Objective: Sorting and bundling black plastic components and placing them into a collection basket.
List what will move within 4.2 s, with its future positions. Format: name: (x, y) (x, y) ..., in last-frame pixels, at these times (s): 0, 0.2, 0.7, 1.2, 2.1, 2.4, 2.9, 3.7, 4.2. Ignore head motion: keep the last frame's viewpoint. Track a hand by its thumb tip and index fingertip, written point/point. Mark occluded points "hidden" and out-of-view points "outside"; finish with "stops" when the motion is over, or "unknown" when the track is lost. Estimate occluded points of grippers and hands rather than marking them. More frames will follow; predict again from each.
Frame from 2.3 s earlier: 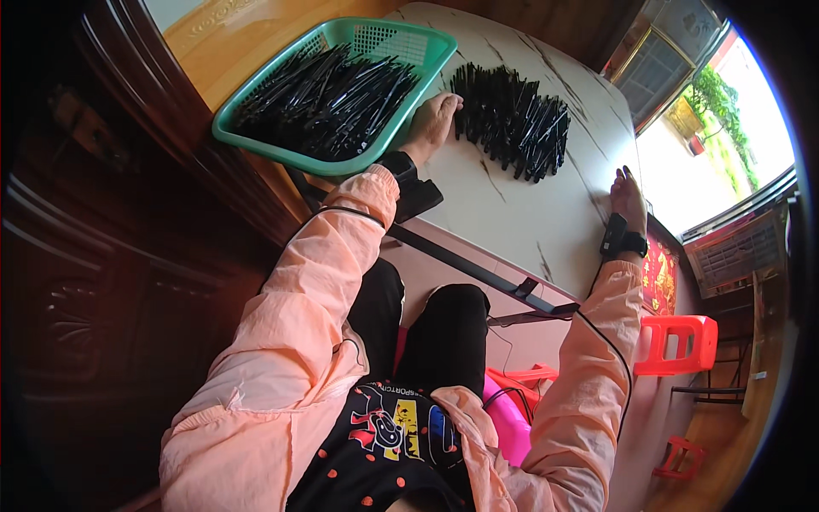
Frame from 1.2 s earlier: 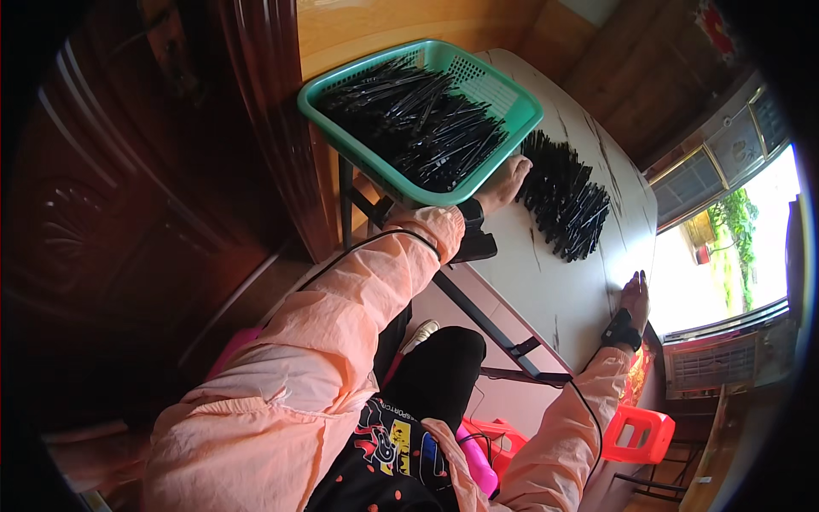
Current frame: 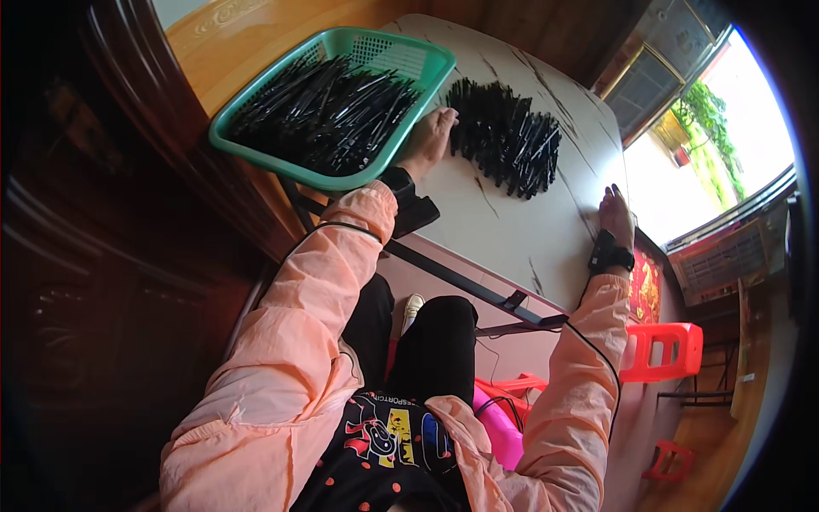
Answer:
left hand: (452, 109)/(456, 115) (447, 109)/(452, 115) (464, 121)/(457, 116) (478, 152)/(471, 121) (475, 161)/(481, 134) (470, 153)/(475, 135) (473, 160)/(477, 138) (474, 151)/(477, 131) (470, 147)/(472, 130)
right hand: (616, 191)/(611, 183) (613, 191)/(608, 184) (612, 189)/(606, 183) (611, 189)/(605, 182) (612, 188)/(606, 182) (611, 188)/(605, 182) (611, 188)/(605, 182) (572, 145)/(558, 131) (554, 140)/(538, 134)

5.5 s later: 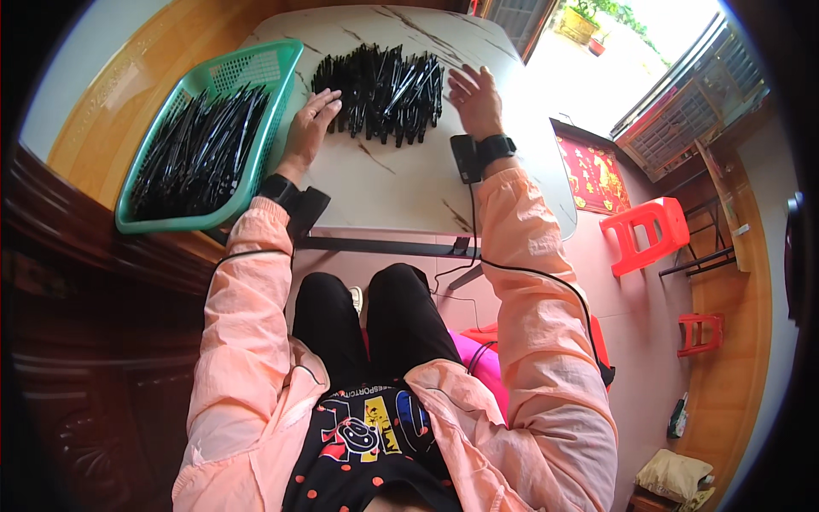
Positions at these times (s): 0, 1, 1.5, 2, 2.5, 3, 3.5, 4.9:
left hand: (337, 101)/(339, 91) (337, 122)/(357, 127) (354, 128)/(362, 133) (358, 132)/(371, 138) (335, 137)/(352, 142) (332, 133)/(349, 139) (331, 135)/(349, 140) (354, 93)/(317, 87)
right hand: (484, 68)/(462, 65) (468, 116)/(446, 109) (514, 69)/(505, 61) (534, 94)/(526, 82) (529, 94)/(515, 83) (526, 92)/(516, 83) (519, 90)/(514, 83) (430, 69)/(440, 82)

